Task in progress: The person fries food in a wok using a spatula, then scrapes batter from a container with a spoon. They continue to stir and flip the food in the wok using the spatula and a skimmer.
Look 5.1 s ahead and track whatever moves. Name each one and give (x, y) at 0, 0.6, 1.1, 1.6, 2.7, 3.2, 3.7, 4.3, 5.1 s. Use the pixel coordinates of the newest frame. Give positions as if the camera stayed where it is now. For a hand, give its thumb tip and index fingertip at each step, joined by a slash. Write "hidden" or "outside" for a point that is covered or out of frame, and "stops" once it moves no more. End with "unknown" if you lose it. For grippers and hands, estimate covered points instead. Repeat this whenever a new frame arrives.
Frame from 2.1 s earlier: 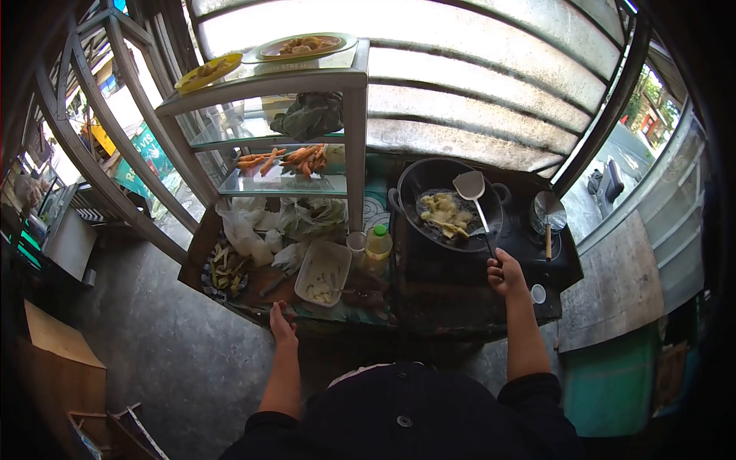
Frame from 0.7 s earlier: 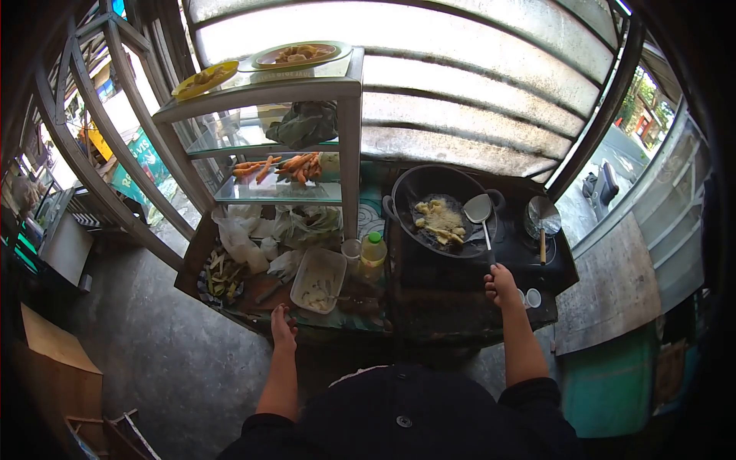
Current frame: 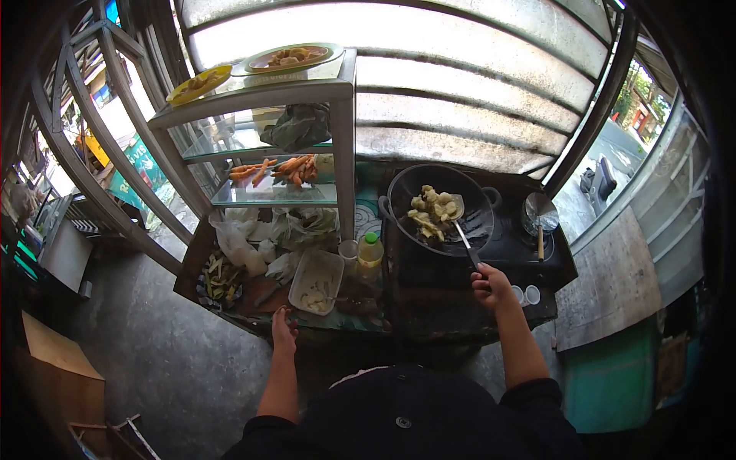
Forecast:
metal spatula with black handle: (461, 232) (486, 231) (438, 238) (468, 232) (453, 230) (473, 222) (463, 236) (488, 222) (463, 233)
right hand: (480, 265)/(479, 267) (500, 268)/(498, 266) (467, 251)/(468, 257) (492, 269)/(488, 267) (469, 249)/(469, 254) (498, 258)/(492, 254) (479, 263)/(478, 264) (503, 260)/(500, 254) (475, 259)/(474, 261)

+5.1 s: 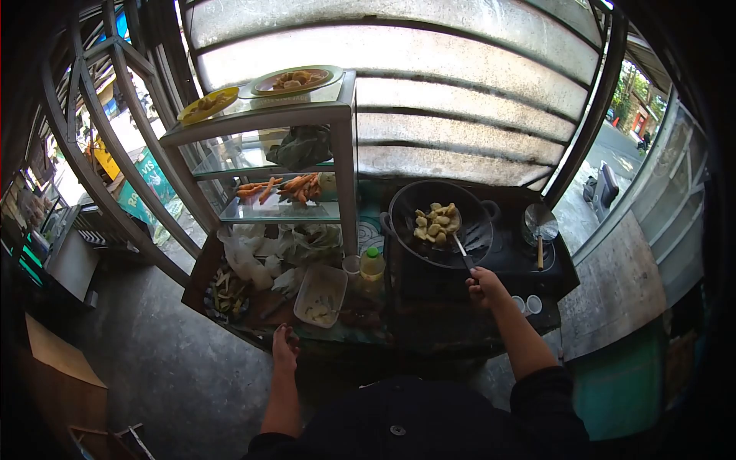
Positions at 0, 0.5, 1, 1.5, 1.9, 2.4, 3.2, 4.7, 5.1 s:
metal spatula with black handle: (460, 245) (474, 236) (457, 258) (462, 242) (479, 236) (453, 253) (488, 232) (500, 223) (493, 238)
batch of yellow fritter pieces: (437, 223) (431, 227) (433, 228) (437, 221) (436, 228) (434, 227) (437, 228) (456, 231) (464, 230)
left hand: (282, 329)/(285, 325) (286, 325)/(288, 322) (284, 328)/(286, 325) (280, 334)/(282, 330) (288, 324)/(290, 321) (291, 321)/(294, 318) (296, 320)/(297, 317) (377, 353)/(373, 349) (376, 363)/(372, 359)
right hand: (472, 269)/(472, 272) (495, 273)/(492, 267) (478, 275)/(478, 281) (477, 269)/(475, 271) (494, 271)/(494, 263) (473, 268)/(473, 272) (507, 271)/(503, 264) (523, 257)/(520, 244) (514, 260)/(510, 259)

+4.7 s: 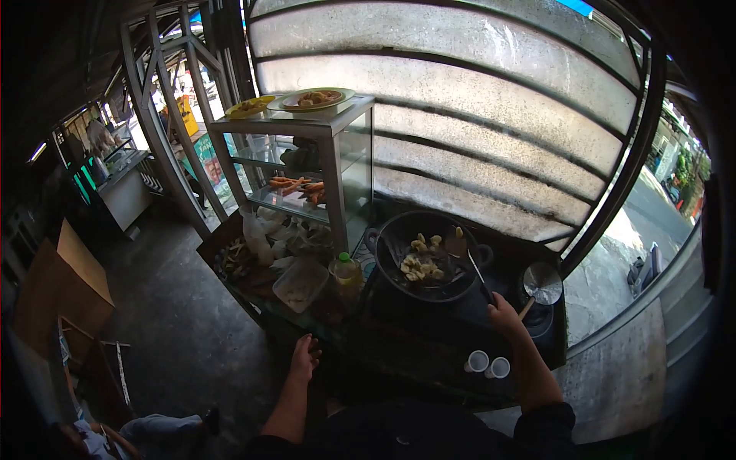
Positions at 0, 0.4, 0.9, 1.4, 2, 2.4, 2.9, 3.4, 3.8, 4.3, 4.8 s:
metal spatula with black handle: (474, 266) (458, 278) (453, 271) (472, 271) (454, 282) (464, 267) (476, 264) (444, 255) (420, 284) (416, 260) (429, 260)
batch of yellow fritter pieces: (424, 261) (429, 261) (426, 259) (423, 262) (424, 261) (420, 264) (418, 262) (405, 260) (391, 251) (400, 253) (403, 252)
left hand: (308, 339)/(310, 336) (302, 346)/(304, 344) (308, 348)/(310, 348) (315, 342)/(316, 348) (315, 337)/(326, 349) (318, 343)/(324, 345) (320, 334)/(326, 336) (287, 317)/(293, 318) (281, 299)/(287, 301) (269, 295)/(275, 297) (270, 290)/(276, 292)
right hand: (488, 308)/(492, 294) (474, 308)/(472, 305) (470, 304)/(466, 301) (482, 308)/(485, 296) (470, 316)/(465, 311) (492, 318)/(493, 297) (486, 305)/(492, 290) (469, 304)/(471, 291) (440, 334)/(442, 324) (415, 304)/(425, 295) (424, 308)/(439, 295)

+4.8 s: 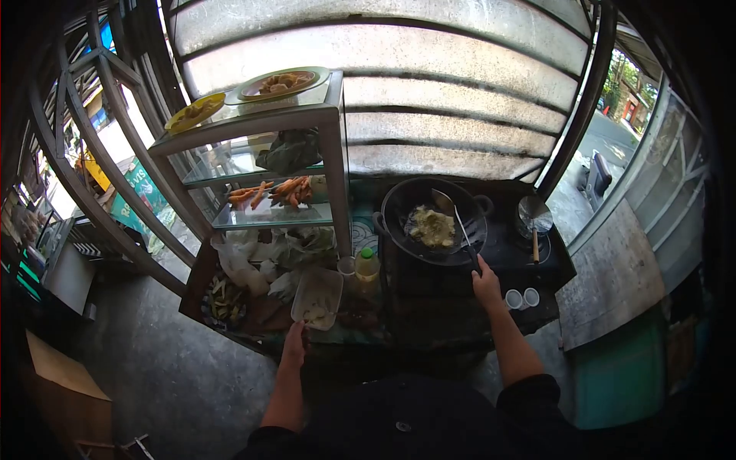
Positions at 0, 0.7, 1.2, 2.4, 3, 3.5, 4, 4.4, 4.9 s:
metal spatula with black handle: (461, 227) (447, 242) (440, 254) (438, 257) (457, 242) (440, 253) (437, 257) (438, 250) (461, 243)
right hand: (475, 272)/(481, 255) (470, 290)/(471, 273) (473, 278)/(473, 283) (475, 280)/(476, 287) (476, 282)/(471, 279) (465, 305)/(470, 288) (471, 285)/(466, 290) (473, 274)/(473, 280) (482, 281)/(478, 277)

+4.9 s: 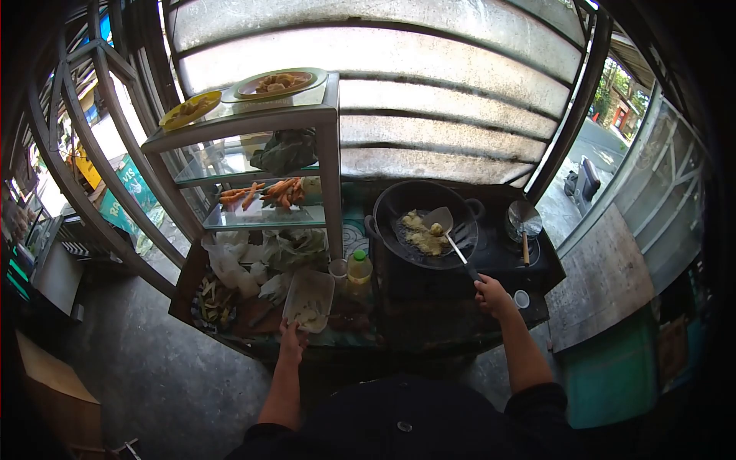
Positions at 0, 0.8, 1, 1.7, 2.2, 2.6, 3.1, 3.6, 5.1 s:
metal spatula with black handle: (454, 245) (454, 236) (443, 233) (460, 241) (448, 242) (441, 238) (448, 235) (447, 236) (465, 242)
left hand: (295, 323)/(287, 318) (294, 328)/(288, 323) (295, 330)/(290, 325) (295, 324)/(291, 320) (295, 324)/(290, 319) (295, 325)/(291, 321) (304, 325)/(293, 321) (306, 322)/(300, 323) (446, 310)/(457, 314)
right hand: (475, 283)/(471, 279) (475, 285)/(477, 266) (467, 280)/(467, 258) (473, 292)/(478, 274) (474, 296)/(472, 276) (459, 288)/(459, 269) (464, 286)/(469, 267) (467, 285)/(470, 266) (529, 248)/(527, 252)

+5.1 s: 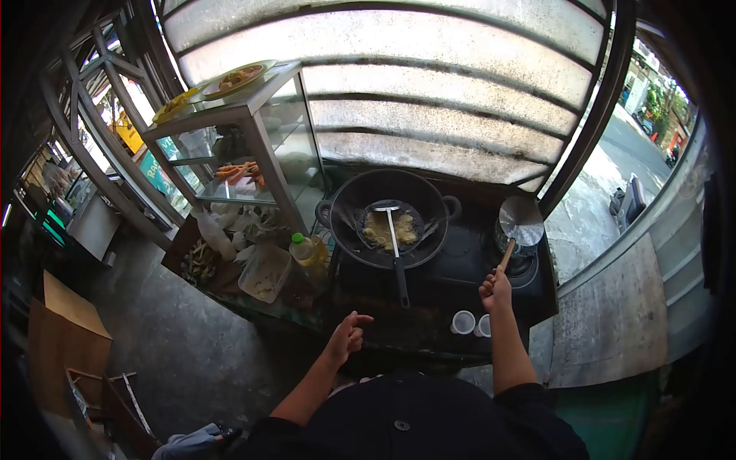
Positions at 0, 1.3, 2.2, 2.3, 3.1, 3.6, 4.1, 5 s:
metal spatula with black handle: (394, 244) (385, 240) (415, 243) (402, 247) (381, 238) (376, 251) (399, 246) (392, 234)
metal skimmer with wooden handle: (516, 232) (331, 236) (327, 200) (322, 198) (331, 200) (324, 196) (334, 202) (329, 190)
batch of yellow fritter pieces: (389, 229) (389, 229) (389, 229) (389, 229) (373, 225) (378, 226) (384, 228) (376, 224)
left hand: (350, 313)/(366, 321) (323, 290)/(322, 284) (290, 225)/(299, 209) (290, 221)/(304, 203) (306, 214)/(317, 204) (302, 213)/(306, 211) (311, 212)/(313, 211) (306, 203)/(311, 200)
right hand: (500, 267)/(495, 271) (399, 303)/(403, 280) (412, 295)/(424, 282) (399, 296)/(412, 283) (371, 290)/(388, 276) (368, 294)/(387, 282) (389, 296)/(403, 279) (374, 295)/(392, 272)

